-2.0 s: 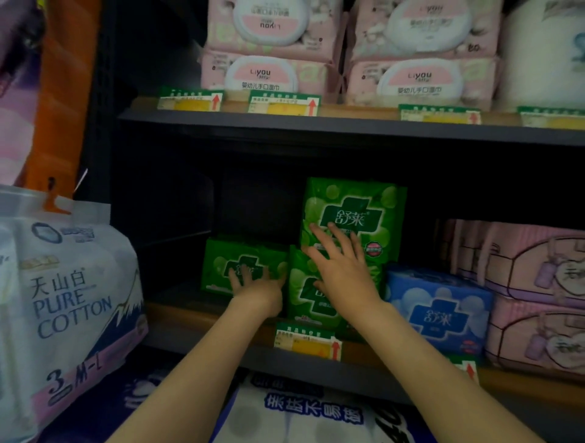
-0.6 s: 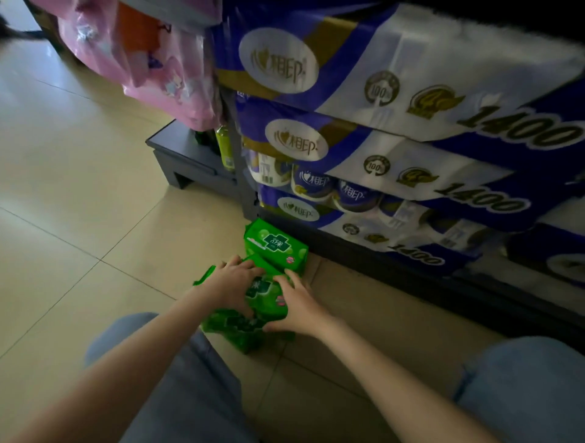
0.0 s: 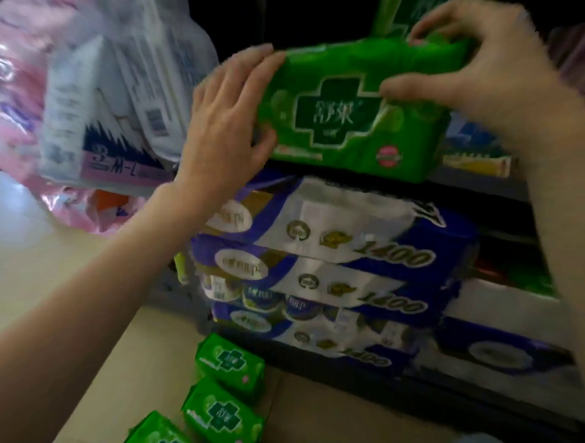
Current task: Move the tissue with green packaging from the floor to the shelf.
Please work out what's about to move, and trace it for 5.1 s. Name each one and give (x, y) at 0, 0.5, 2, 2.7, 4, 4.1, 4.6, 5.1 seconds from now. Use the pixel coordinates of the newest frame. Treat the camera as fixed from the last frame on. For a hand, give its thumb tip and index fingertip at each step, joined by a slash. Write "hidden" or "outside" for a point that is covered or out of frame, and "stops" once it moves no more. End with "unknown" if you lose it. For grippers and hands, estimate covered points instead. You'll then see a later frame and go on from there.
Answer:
green tissue pack: (352, 110) (300, 82) hidden hidden hidden hidden hidden (297, 100)
green tissue pack: (222, 416) hidden (205, 413) (270, 421) outside outside outside hidden
green tissue pack: (157, 431) hidden outside outside (282, 56) (283, 59) (290, 53) outside
left hand: (268, 118)/(269, 59) (280, 104)/(285, 66) outside outside/(240, 415) (295, 96)/(348, 2) (293, 105)/(349, 18) (304, 75)/outside (338, 19)/outside
right hand: (375, 90)/(404, 47) (350, 55)/(333, 43) outside/(223, 419) (283, 430)/(282, 396) outside (329, 17)/outside (361, 19)/outside (414, 52)/outside

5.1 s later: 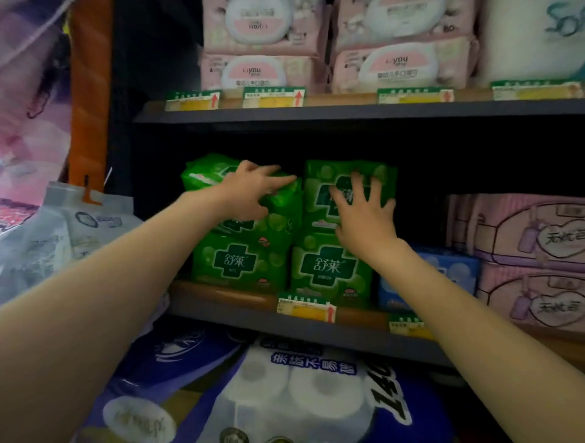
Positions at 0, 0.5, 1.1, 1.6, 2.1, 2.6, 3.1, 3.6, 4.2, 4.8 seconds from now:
green tissue pack: (242, 195) (244, 207) (253, 203) (251, 208) hidden hidden hidden hidden hidden hidden
green tissue pack: outside outside outside outside outside outside outside outside (263, 266) (242, 202)
left hand: (263, 206)/(295, 167) (261, 216)/(244, 169) (272, 224)/(268, 213) (274, 245)/(269, 224) outside outside outside outside (223, 270)/(219, 213) (249, 251)/(242, 210)
right hand: (338, 223)/(332, 181) (296, 233)/(304, 186) (298, 228)/(303, 190) (301, 242)/(304, 202) outside outside outside outside (269, 265)/(320, 187) (269, 208)/(289, 164)

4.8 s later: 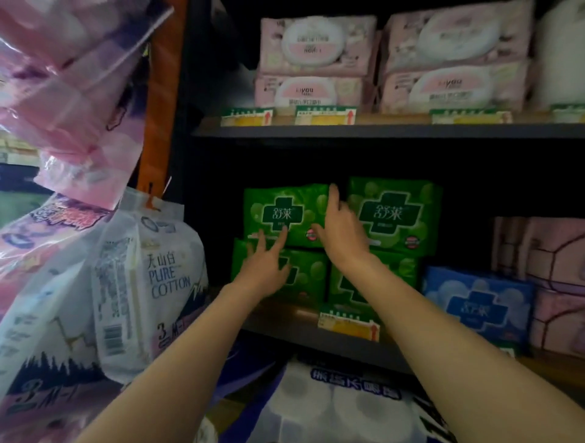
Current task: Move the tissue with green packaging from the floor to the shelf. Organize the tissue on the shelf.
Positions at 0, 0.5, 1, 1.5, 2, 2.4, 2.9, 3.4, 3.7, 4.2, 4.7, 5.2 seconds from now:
blue tissue pack: (478, 307) (478, 307) (478, 307) (478, 307) (478, 307) (478, 307) (478, 307) (478, 307) (478, 307) (483, 303) (484, 300) (538, 304)
left hand: (291, 263)/(285, 222) (288, 282)/(285, 234) (280, 277)/(280, 236) (303, 265)/(299, 217) (306, 265)/(304, 217) (283, 261)/(266, 213) (282, 263)/(274, 216) (302, 275)/(326, 222) (298, 275)/(328, 223) (361, 276)/(389, 238) (385, 309)/(386, 269) (445, 294)/(453, 255)
right hand: (313, 221)/(335, 180) (312, 236)/(302, 190) (333, 234)/(319, 195) (396, 263)/(409, 201) (400, 259)/(402, 202) (328, 260)/(302, 203) (319, 254)/(306, 198) (392, 266)/(396, 211) (393, 268)/(393, 211) (491, 300)/(485, 257) (494, 296)/(468, 263) outside

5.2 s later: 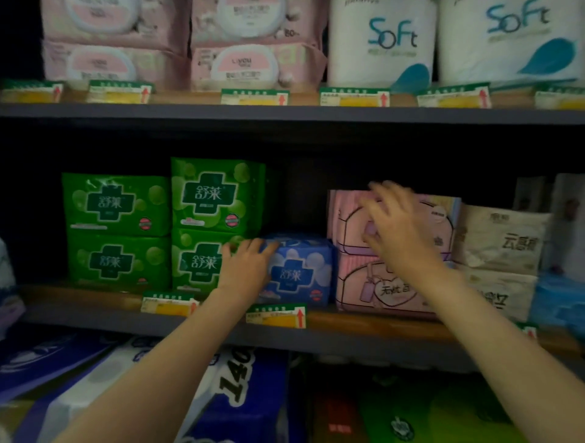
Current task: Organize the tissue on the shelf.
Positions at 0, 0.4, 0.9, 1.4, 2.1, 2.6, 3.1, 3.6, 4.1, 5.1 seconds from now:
cream tissue pack: (503, 239) (503, 239) (503, 239) (503, 239) (503, 239) (494, 238) (485, 234) (492, 236) (503, 239) (503, 239)
left hand: (270, 265)/(279, 229) (308, 254)/(298, 205) (354, 249)/(346, 198) (355, 250)/(346, 199) (361, 240)/(327, 189) (375, 249)/(393, 189) (394, 250)/(423, 205) (365, 253)/(385, 209) (379, 290)/(393, 239) (321, 230)/(308, 203)
right hand: (375, 240)/(364, 201) (407, 253)/(397, 186) (465, 274)/(449, 210) (464, 276)/(450, 216) (440, 284)/(439, 206) (493, 241)/(529, 184) (448, 256)/(501, 206) (460, 259)/(516, 204) (420, 256)/(425, 186) (372, 250)/(365, 178)

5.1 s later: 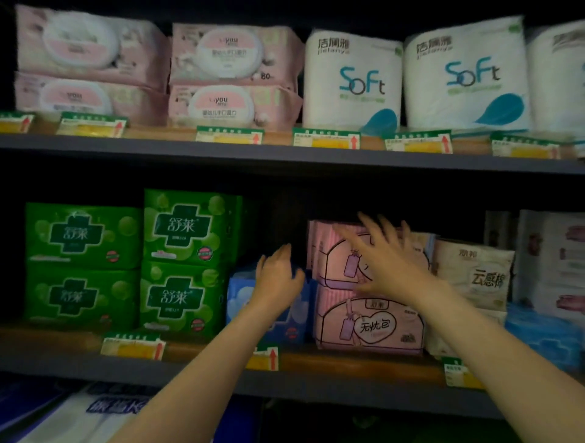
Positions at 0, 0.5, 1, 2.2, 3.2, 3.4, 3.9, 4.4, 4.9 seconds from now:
cream tissue pack: (473, 275) (473, 275) (473, 275) (473, 275) (472, 274) (460, 273) (470, 275) (450, 273) (470, 276)
left hand: (298, 264)/(285, 236) (324, 235)/(317, 219) (328, 213)/(326, 217) (366, 276)/(365, 234) (439, 323)/(451, 256) (432, 318)/(438, 259) (455, 314)/(466, 268) (454, 312)/(459, 266) (447, 322)/(467, 279)
right hand: (348, 286)/(339, 215) (354, 285)/(348, 215) (354, 287)/(344, 217) (373, 305)/(375, 234) (498, 288)/(500, 242) (480, 284)/(479, 242) (508, 265)/(495, 246) (476, 291)/(456, 264) (484, 305)/(486, 252)

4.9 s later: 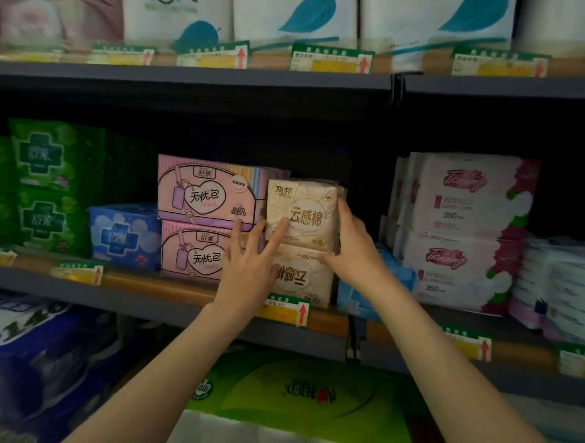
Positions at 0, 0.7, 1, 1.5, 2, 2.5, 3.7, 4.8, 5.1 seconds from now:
small light blue tissue pack: (366, 294) (366, 294) (366, 294) (366, 294) (366, 294) (366, 294) (368, 287) (377, 286) (375, 286)
left hand: (280, 261)/(283, 215) (241, 251)/(244, 207) (242, 252)/(242, 210) (240, 226)/(215, 173) (265, 230)/(238, 180) (274, 243)/(285, 196) (335, 273)/(341, 244) (363, 250)/(369, 227) (343, 264)/(360, 245)
right hand: (312, 246)/(325, 191) (318, 247)/(327, 177) (297, 244)/(330, 183) (290, 256)/(280, 188) (296, 249)/(292, 188) (349, 232)/(356, 185) (374, 283)/(375, 245) (471, 268)/(464, 236) (386, 290)/(381, 257)

